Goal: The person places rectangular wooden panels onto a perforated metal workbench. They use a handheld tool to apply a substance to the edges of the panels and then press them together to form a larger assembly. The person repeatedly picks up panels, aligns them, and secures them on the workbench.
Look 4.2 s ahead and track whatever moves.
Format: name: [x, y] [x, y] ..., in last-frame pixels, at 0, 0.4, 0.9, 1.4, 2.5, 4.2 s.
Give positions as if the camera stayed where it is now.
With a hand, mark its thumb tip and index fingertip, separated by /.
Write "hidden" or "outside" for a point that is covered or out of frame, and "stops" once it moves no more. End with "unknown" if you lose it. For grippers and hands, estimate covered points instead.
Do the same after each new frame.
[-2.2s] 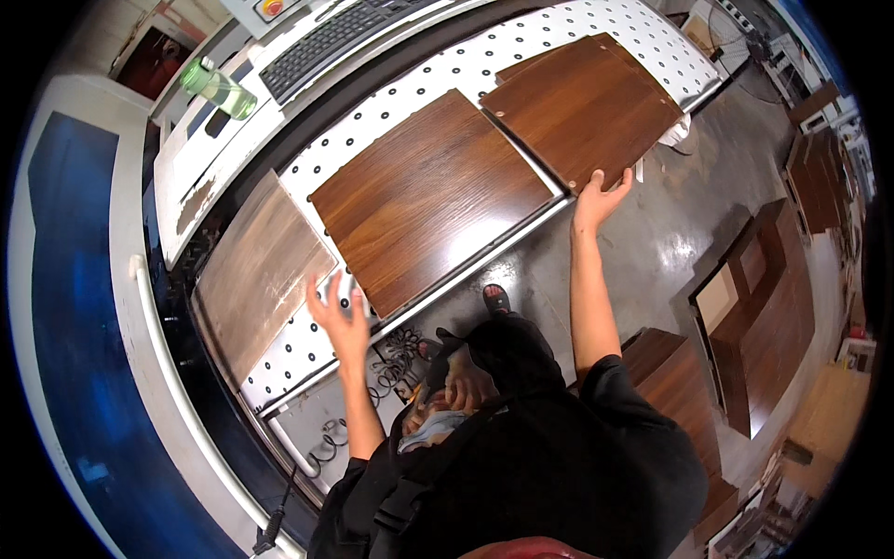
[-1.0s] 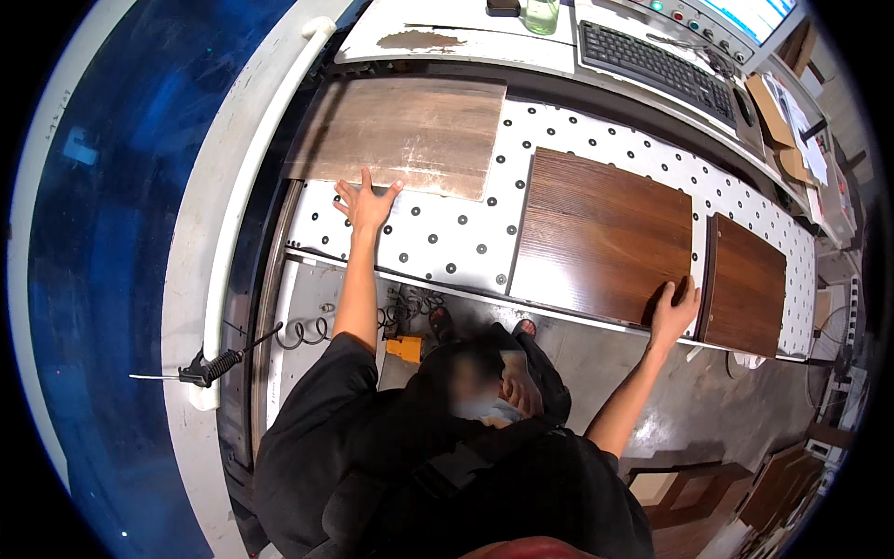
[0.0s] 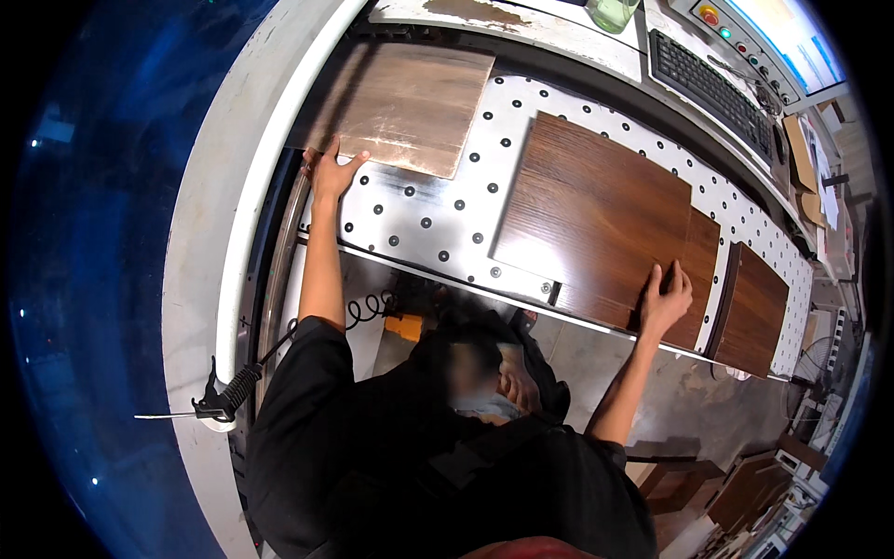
dark brown wood-grain panel: [598, 210] [471, 135] [396, 105] [376, 90] [354, 85] [361, 95]
worn light brown wooden board: [395, 108] [363, 99] [439, 168] [444, 127] [425, 106] [429, 113]
left hand: [367, 157]/[333, 139] [349, 144]/[323, 134] [420, 158]/[365, 158] [382, 140]/[330, 133] [344, 130]/[309, 131] [348, 135]/[311, 136]
right hand: [657, 267]/[677, 262] [541, 178]/[562, 164] [490, 205]/[497, 186] [485, 206]/[491, 187] [444, 179]/[462, 141] [368, 173]/[380, 138]

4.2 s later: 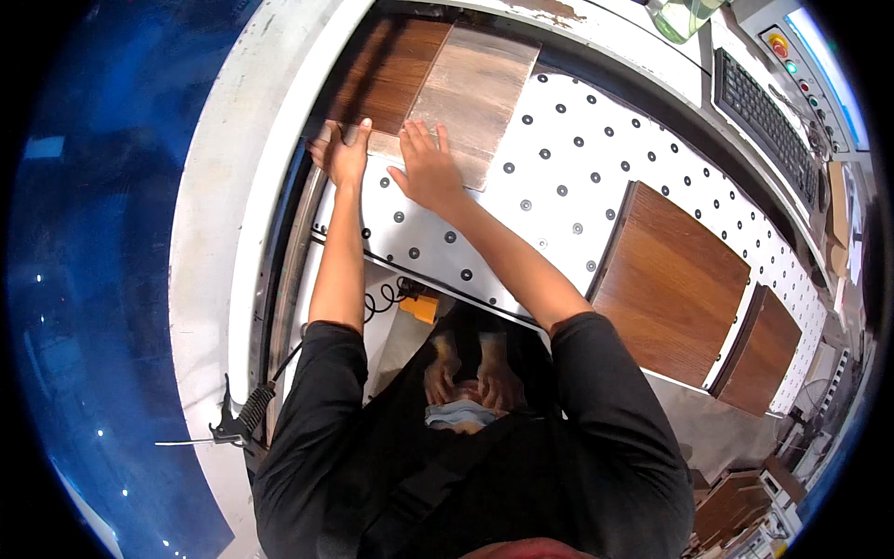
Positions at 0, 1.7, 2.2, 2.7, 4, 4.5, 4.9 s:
black air blow gun with coiled hose: [240, 422] [240, 422] [240, 422] [205, 392] [652, 211] [660, 342] [575, 389]

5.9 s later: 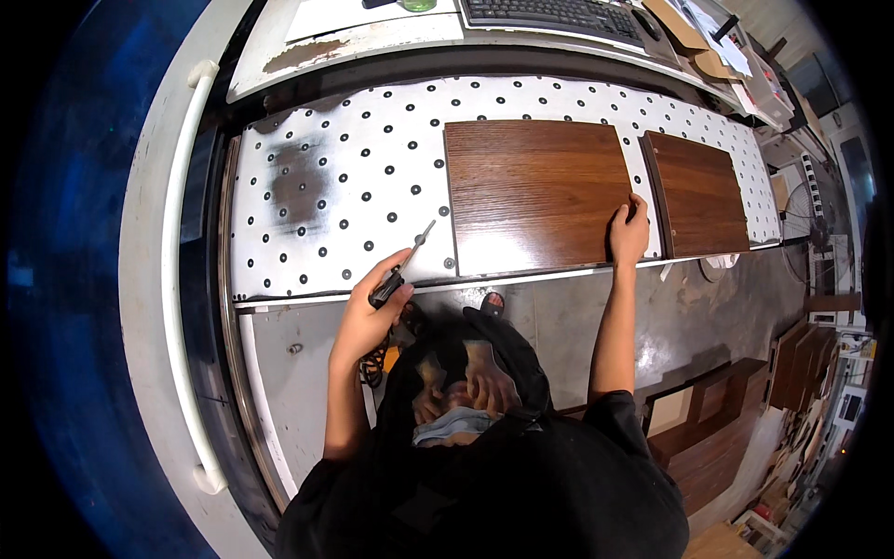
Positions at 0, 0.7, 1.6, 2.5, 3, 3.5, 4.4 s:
dark brown wood-grain panel: [223, 162] [223, 162] [267, 150] [324, 198] stops
black air blow gun with coiled hose: [387, 288] [429, 276] [459, 265] [475, 221] [481, 276] [390, 253] [249, 298]
left hand: [414, 289]/[409, 254] [456, 276]/[437, 228] [337, 189]/[304, 161] [418, 261]/[397, 227] [421, 250]/[401, 215] [400, 259]/[405, 243] [251, 291]/[270, 300]
right hand: [626, 207]/[634, 197] [590, 214]/[598, 193] [466, 275]/[456, 297] [471, 231]/[491, 253] [480, 285]/[501, 302] [405, 290]/[408, 250] [401, 240]/[399, 216]

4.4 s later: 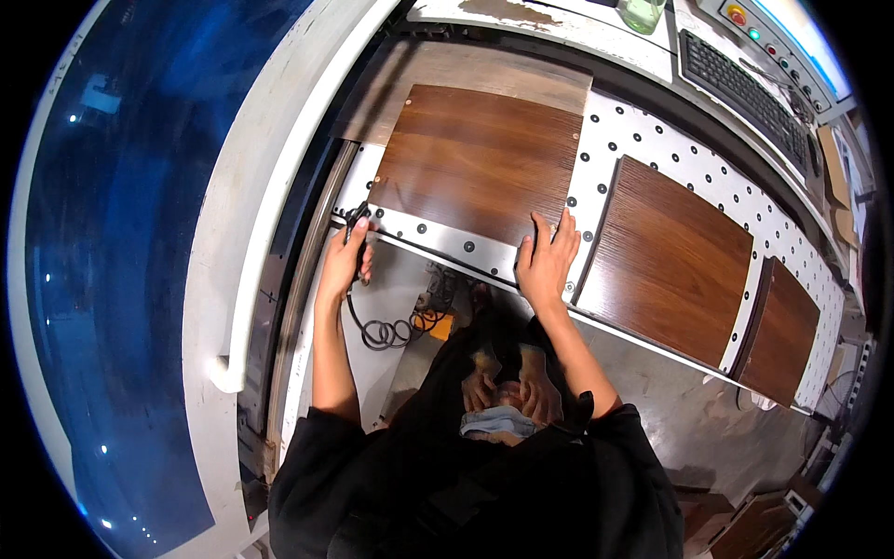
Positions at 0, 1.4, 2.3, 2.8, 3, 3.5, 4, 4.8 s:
dark brown wood-grain panel: [478, 161] [476, 162] [485, 166] [653, 248] [711, 307] [765, 342] [781, 343] [784, 347]
black air blow gun with coiled hose: [356, 221] [232, 307] [245, 307] stops
left hand: [364, 217]/[375, 231] [235, 287]/[197, 300] [399, 162]/[374, 169] [534, 183]/[518, 187] [637, 242]/[619, 230] [712, 351]/[716, 299] [735, 356]/[741, 309] [665, 247]/[673, 212]
right hand: [532, 238]/[540, 215] [534, 238]/[543, 211] [543, 245]/[562, 218] [667, 371]/[679, 347] [701, 411]/[710, 393] [743, 392]/[749, 394] [761, 384]/[765, 391] [758, 388]/[768, 391]

